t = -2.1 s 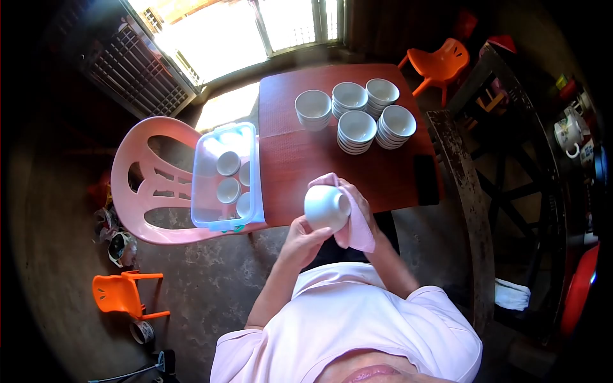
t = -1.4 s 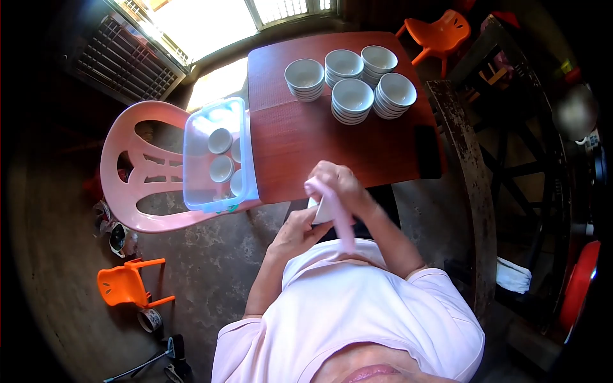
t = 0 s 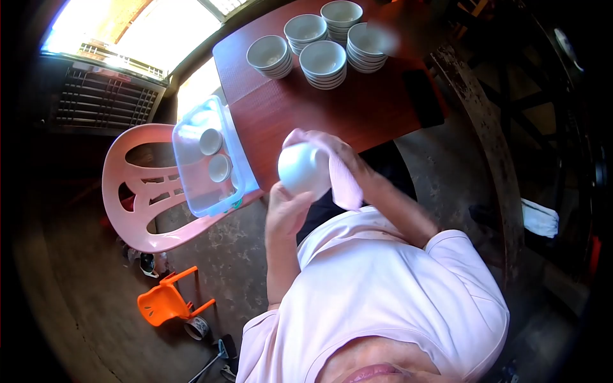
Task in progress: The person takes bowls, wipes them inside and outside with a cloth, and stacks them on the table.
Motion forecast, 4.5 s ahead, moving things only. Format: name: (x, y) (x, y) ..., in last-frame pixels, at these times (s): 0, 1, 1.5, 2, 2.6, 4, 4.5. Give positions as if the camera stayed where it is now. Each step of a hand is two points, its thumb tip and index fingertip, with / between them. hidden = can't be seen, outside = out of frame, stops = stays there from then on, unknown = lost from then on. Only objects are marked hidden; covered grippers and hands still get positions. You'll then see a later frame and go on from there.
white ceramic bowl: (304, 170) (301, 208) (291, 210) (326, 217) (286, 209) (287, 219) (292, 218)
pink cloth: (341, 174) (316, 217) (308, 228) (338, 221) (323, 194) (300, 232) (306, 232)
left hand: (310, 191)/(312, 174) (293, 210)/(304, 191) (298, 214)/(306, 197) (329, 237)/(332, 225) (266, 213)/(271, 185) (271, 214)/(283, 195) (272, 210)/(286, 194)
right hand: (313, 157)/(303, 146) (311, 214)/(304, 205) (301, 218)/(293, 212) (307, 204)/(313, 206) (328, 177)/(321, 178) (308, 236)/(295, 233) (307, 239)/(301, 232)

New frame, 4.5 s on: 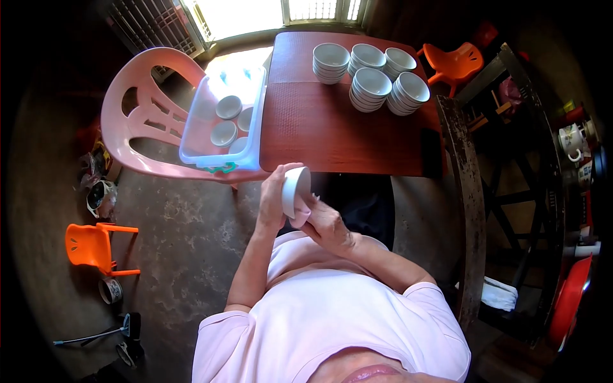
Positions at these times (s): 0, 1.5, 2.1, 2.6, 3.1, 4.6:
white ceramic bowl: (296, 191) (286, 181) (290, 185) (299, 177) (297, 184) (294, 182)
pink cloth: (301, 213) (300, 188) (292, 207) (295, 204) (298, 209) (310, 189)
left hand: (283, 171)/(299, 167) (271, 173)/(293, 162) (274, 177)/(291, 162) (266, 165)/(304, 170) (279, 171)/(295, 163) (291, 182)/(290, 162)
right hand: (297, 220)/(295, 210) (298, 205)/(292, 198) (294, 223)/(295, 213) (310, 209)/(306, 202) (296, 216)/(294, 202) (304, 199)/(294, 188)

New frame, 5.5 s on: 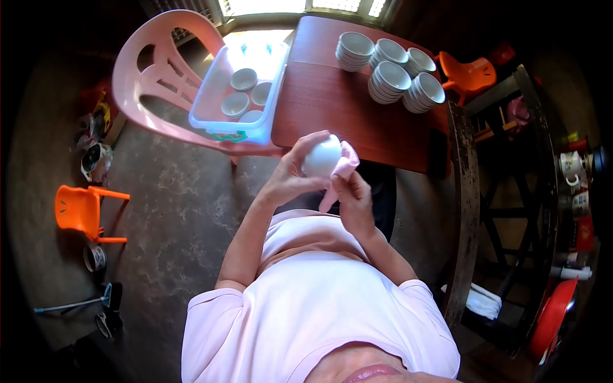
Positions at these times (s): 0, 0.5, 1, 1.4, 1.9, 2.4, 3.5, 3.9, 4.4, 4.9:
white ceramic bowl: (322, 157) (330, 167) (351, 150) (331, 99) stops
pink cloth: (342, 169) (355, 159) (383, 161) (377, 187) (377, 188) (383, 184) (344, 140) (321, 139) (341, 148) (360, 151)
white ceramic bowl: (243, 79) (243, 79) (243, 79) (243, 79) (243, 79) (243, 78) (342, 173) (340, 175) (338, 178) (343, 167)
left hand: (331, 185)/(327, 138) (314, 154)/(323, 159) (338, 133)/(350, 135) (340, 117)/(341, 111) (299, 76)/(294, 73) (246, 89)/(247, 88) (335, 185)/(336, 176) (322, 171)/(322, 156) (331, 178)/(331, 173) (328, 174)/(332, 168)
right hand: (336, 178)/(329, 167) (361, 158)/(346, 155) (394, 149)/(378, 144) (392, 181)/(376, 172) (391, 186)/(380, 173) (408, 174)/(391, 167) (340, 154)/(335, 154) (323, 164)/(318, 137) (343, 147)/(333, 148) (366, 144)/(353, 140)

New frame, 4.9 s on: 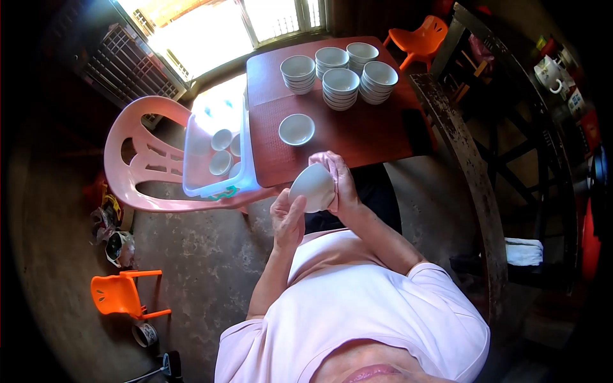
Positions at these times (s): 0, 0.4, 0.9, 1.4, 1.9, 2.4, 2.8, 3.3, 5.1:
pink cloth: (327, 167) (328, 168) (315, 168) (297, 180) (289, 184) (297, 180) (298, 184) (324, 167) (329, 167)
white ceramic bowl: (312, 189) (315, 192) (319, 199) (317, 201) (303, 206) (312, 206) (314, 200) (317, 193) (318, 191)
left hand: (302, 200)/(304, 193) (306, 201)/(308, 193) (308, 196)/(311, 192) (289, 189)/(303, 178) (278, 193)/(292, 176) (304, 200)/(306, 191) (317, 207)/(314, 197) (311, 203)/(310, 193) (326, 219)/(324, 203)
right hand: (329, 158)/(317, 160) (328, 155)/(318, 161) (313, 172)/(311, 176) (306, 179)/(298, 178) (291, 182)/(287, 178) (299, 181)/(302, 180) (301, 181)/(305, 180) (318, 169)/(315, 174) (324, 159)/(317, 161)

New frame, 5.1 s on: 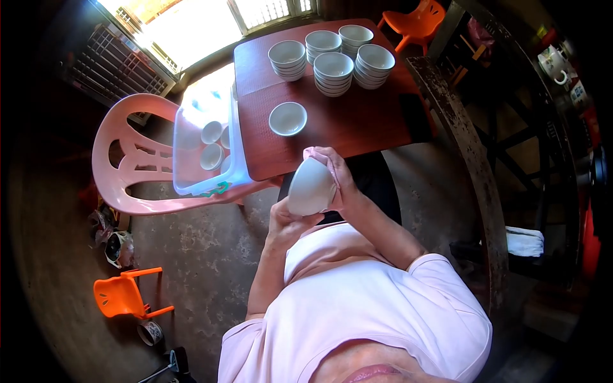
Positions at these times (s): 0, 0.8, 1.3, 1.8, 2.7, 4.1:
pink cloth: (322, 161) (291, 160) (325, 173) (325, 177) (318, 189) (291, 196)
white ceramic bowl: (311, 187) (299, 193) (312, 194) (303, 191) (293, 181) hidden
left hand: (321, 217)/(318, 200) (303, 216)/(301, 184) (325, 219)/(319, 210) (301, 213)/(304, 195) (289, 197)/(290, 170) (307, 209)/(306, 193)
right hand: (317, 152)/(309, 155) (301, 175)/(293, 166) (309, 155)/(302, 167) (315, 154)/(304, 169) (310, 161)/(293, 162) (291, 187)/(285, 184)

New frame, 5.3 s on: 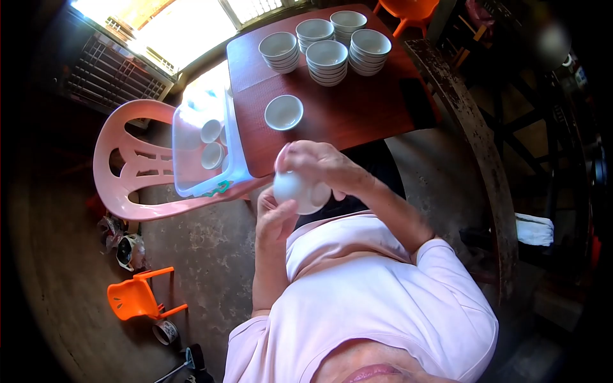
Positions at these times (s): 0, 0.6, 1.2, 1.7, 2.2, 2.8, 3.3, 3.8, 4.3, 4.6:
pink cloth: (285, 158) (299, 139) (293, 165) (277, 175) (282, 156) (291, 172) (284, 179) (279, 178) (283, 160) (270, 192)
white ceramic bowl: (301, 191) (298, 177) (271, 175) (287, 180) (303, 185) (311, 196) (305, 196) (299, 197) (273, 177) (305, 202)
left hand: (291, 204)/(297, 181) (287, 195)/(293, 173) (256, 180)/(264, 162) (292, 202)/(293, 178) (311, 204)/(309, 194) (317, 210)/(316, 201) (313, 209)/(310, 190) (283, 203)/(288, 175) (247, 196)/(261, 166) (292, 202)/(287, 178)
right hand: (294, 163)/(289, 171) (306, 141)/(292, 152) (294, 184)/(285, 168) (280, 182)/(272, 176) (287, 169)/(280, 171) (293, 183)/(301, 177) (285, 174)/(292, 171) (283, 182)/(277, 173) (283, 182)/(274, 174) (271, 183)/(269, 180)

